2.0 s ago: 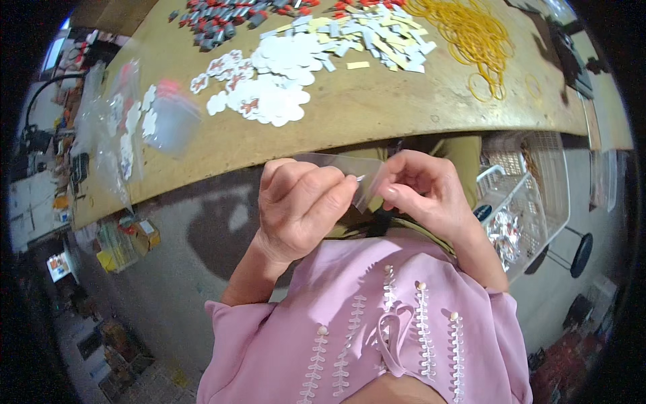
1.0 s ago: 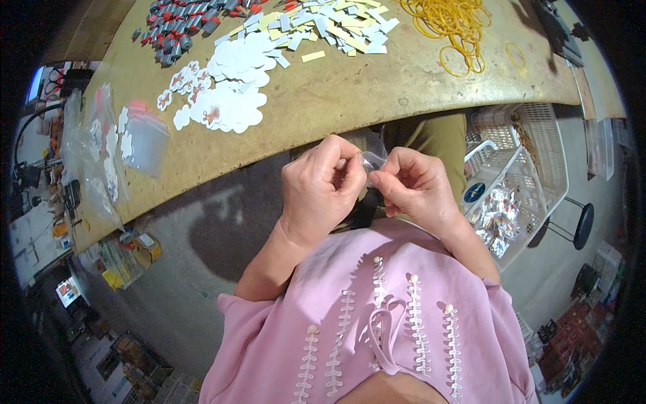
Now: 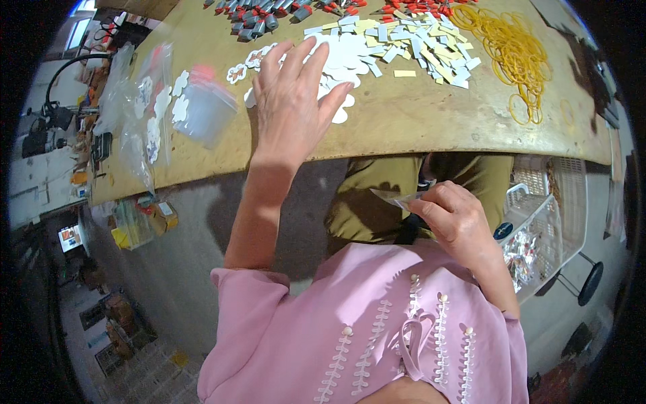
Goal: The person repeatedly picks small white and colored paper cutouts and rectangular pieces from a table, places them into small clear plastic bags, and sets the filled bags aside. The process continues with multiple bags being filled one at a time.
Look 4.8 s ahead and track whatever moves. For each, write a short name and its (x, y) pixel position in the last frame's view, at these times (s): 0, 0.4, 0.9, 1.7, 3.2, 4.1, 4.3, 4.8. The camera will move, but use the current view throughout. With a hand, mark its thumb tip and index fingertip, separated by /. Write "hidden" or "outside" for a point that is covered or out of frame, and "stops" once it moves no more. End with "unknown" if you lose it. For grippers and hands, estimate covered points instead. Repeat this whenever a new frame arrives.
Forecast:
small clear zip bag: (398, 200) (404, 198) (420, 189) (424, 168) (411, 207) (404, 219) (402, 219) (399, 217)
large white printed paper cutout: hidden hidden (331, 37) (430, 180) hidden (402, 222) (403, 218) (405, 210)
left hand: (342, 86)/(324, 49) (360, 91)/(342, 58) (319, 48)/(319, 44) (406, 185)/(418, 174) (399, 209)/(404, 197) (291, 112)/(284, 95) (286, 109)/(283, 95) (284, 109)/(284, 99)
right hand: (427, 219)/(416, 206) (429, 217)/(420, 204) (434, 212)/(429, 197) (432, 203)/(436, 188) (422, 219)/(418, 206) (429, 227)/(423, 214) (424, 229)/(419, 215) (419, 232)/(416, 222)

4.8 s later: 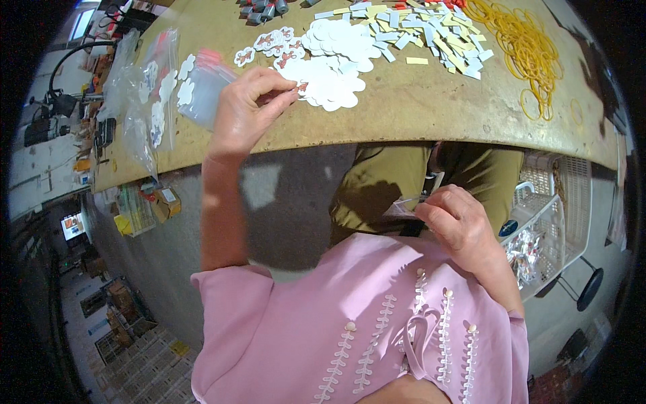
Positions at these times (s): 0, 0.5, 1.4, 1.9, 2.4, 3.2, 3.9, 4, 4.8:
small clear zip bag: (406, 207) (415, 187) (419, 191) (432, 169) (440, 161) (465, 165) (443, 180) (444, 180) (457, 179)
large white printed paper cutout: (412, 200) (415, 191) (424, 179) (430, 172) (442, 171) (461, 169) hidden hidden hidden
small paper cutout with orange figure: (301, 89) (294, 77) hidden hidden hidden hidden hidden hidden hidden
gray and red cylindrical part: hidden hidden hidden (338, 5) (446, 158) hidden hidden hidden hidden
red-capped metal pin: hidden hidden hidden hidden hidden (448, 69) (441, 179) (442, 179) (456, 180)
left hand: (291, 94)/(291, 84) (281, 88)/(276, 82) (294, 33)/(295, 23) (341, 11)/outside (432, 156)/(446, 142) (427, 74)/(435, 65) (413, 82)/(411, 72) (411, 73)/(409, 65) (430, 68)/(426, 59)
right hand: (426, 224)/(423, 213) (434, 214)/(430, 196) (432, 220)/(428, 198) (443, 199)/(441, 181) (445, 190)/(445, 176) (464, 193)/(472, 179) (444, 204)/(448, 188) (445, 205)/(448, 188) (457, 204)/(462, 190)

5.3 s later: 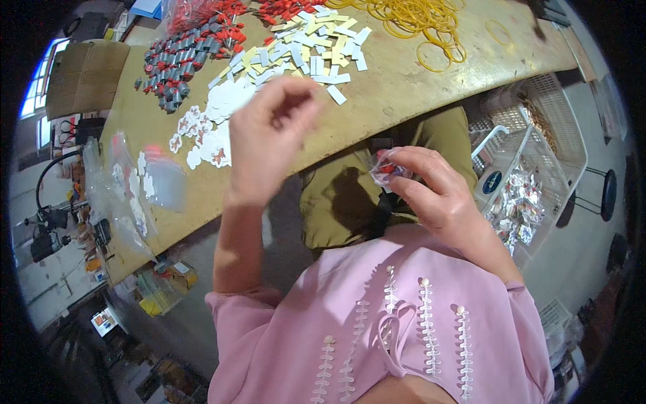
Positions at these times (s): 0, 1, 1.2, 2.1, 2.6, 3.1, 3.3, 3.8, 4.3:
small clear zip bag: (389, 170) (398, 181) (395, 192) (409, 196) (413, 191) (420, 172) (410, 175) (384, 182) (384, 185)
large white printed paper cutout: hidden (401, 190) (398, 198) (412, 201) hidden hidden hidden hidden hidden
gray and red cylindrical part: hidden (388, 162) (389, 175) (394, 178) hidden hidden hidden hidden hidden
red-capped metal pin: (387, 169) hidden hidden (413, 200) hidden hidden hidden hidden hidden
yellow rubber band: (433, 57) (433, 57) (433, 57) (433, 57) (433, 57) (419, 91) (455, 157) hidden hidden
left hand: (323, 107)/(318, 100) (384, 203)/(378, 177) (383, 209)/(386, 196) (382, 195)/(381, 194) (419, 106)/(423, 95) (408, 91)/(403, 88) (423, 155)/(420, 142) (372, 205)/(378, 199) (377, 208)/(381, 182)
right hand: (398, 193)/(396, 178) (415, 208)/(414, 199) (412, 214)/(411, 208) (428, 224)/(421, 216) (429, 210)/(423, 191) (437, 191)/(434, 180) (421, 190)/(419, 177) (404, 208)/(399, 196) (398, 202)/(392, 191)

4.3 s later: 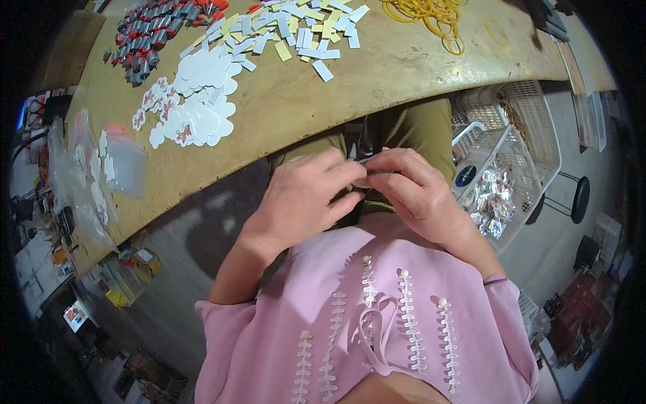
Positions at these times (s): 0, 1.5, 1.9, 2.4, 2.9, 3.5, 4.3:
small clear zip bag: (363, 172) (375, 169) (366, 173) (423, 159) hidden hidden hidden
small clear zip bag: hidden hidden hidden (121, 174) (130, 168) (303, 182) (351, 154)
left hand: (354, 195)/(361, 168) (352, 175)/(351, 170) (361, 176)/(359, 166) (350, 178)/(345, 179) (153, 170)/(148, 167) (308, 205)/(315, 193) (344, 174)/(341, 173)
right hand: (377, 190)/(372, 179) (391, 170)/(391, 158) (389, 166)/(382, 161) (456, 142)/(449, 138) (505, 161)/(503, 156) (340, 178)/(344, 186) (347, 166)/(359, 180)

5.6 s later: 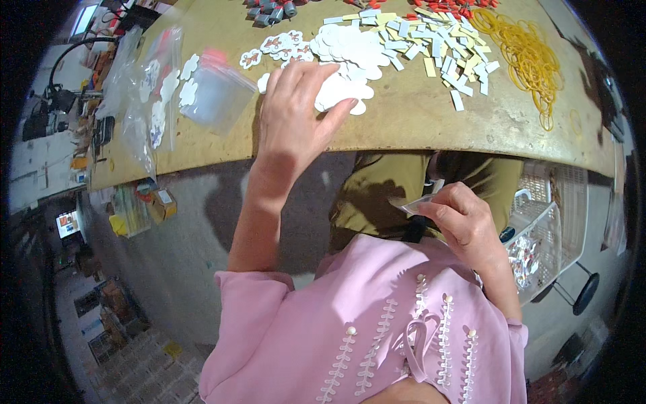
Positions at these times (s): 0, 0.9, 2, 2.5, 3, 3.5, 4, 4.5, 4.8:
small clear zip bag: (414, 205) (443, 185) (427, 198) (422, 195) (425, 195) (417, 198) (414, 195) (415, 199) (416, 187)
large white printed paper cutout: hidden (348, 38) (419, 196) (415, 193) hidden hidden hidden hidden hidden
small paper cutout with orange figure: (306, 95) (306, 95) (306, 95) (306, 95) (306, 95) (306, 95) (307, 93) (305, 91) (298, 82)
left hand: (349, 104)/(335, 73) (338, 52)/(337, 46) (398, 200)/(397, 199) (404, 201)/(408, 194) (413, 204)/(418, 194) (301, 106)/(299, 90) (297, 99)/(297, 91) (293, 97)/(294, 90) (287, 88)/(288, 80)
right hand: (435, 222)/(426, 207) (447, 204)/(444, 192) (432, 216)/(420, 203) (425, 216)/(419, 203) (433, 207)/(432, 198) (436, 210)/(435, 203) (432, 207)/(430, 198) (430, 211)/(428, 200) (429, 206)/(429, 192)

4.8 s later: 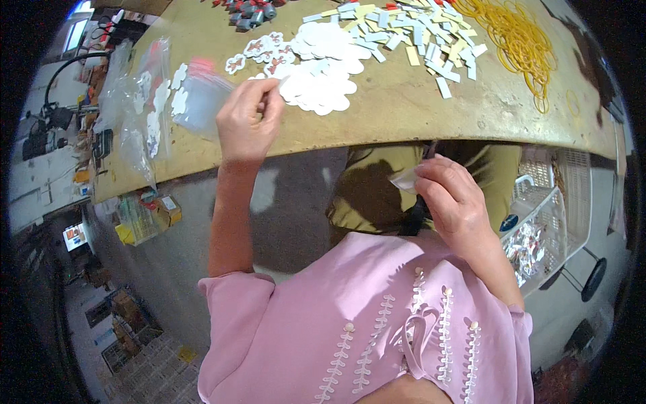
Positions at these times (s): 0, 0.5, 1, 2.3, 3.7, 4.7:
small clear zip bag: (405, 180) (412, 175) (417, 171) (418, 169) (447, 175) (443, 181)
small paper cutout with orange figure: (283, 82) (410, 178) hidden hidden hidden hidden
red-capped metal pin: hidden hidden hidden hidden outside (443, 177)
left hand: (273, 89)/(273, 80) (386, 180)/(394, 176) (388, 191)/(409, 178) (410, 176)/(429, 152) outside (429, 90)/(434, 83)
right hand: (424, 198)/(422, 184) (416, 203)/(419, 188) (422, 202)/(425, 185) (429, 194)/(427, 178) (454, 197)/(458, 186) (446, 206)/(452, 192)

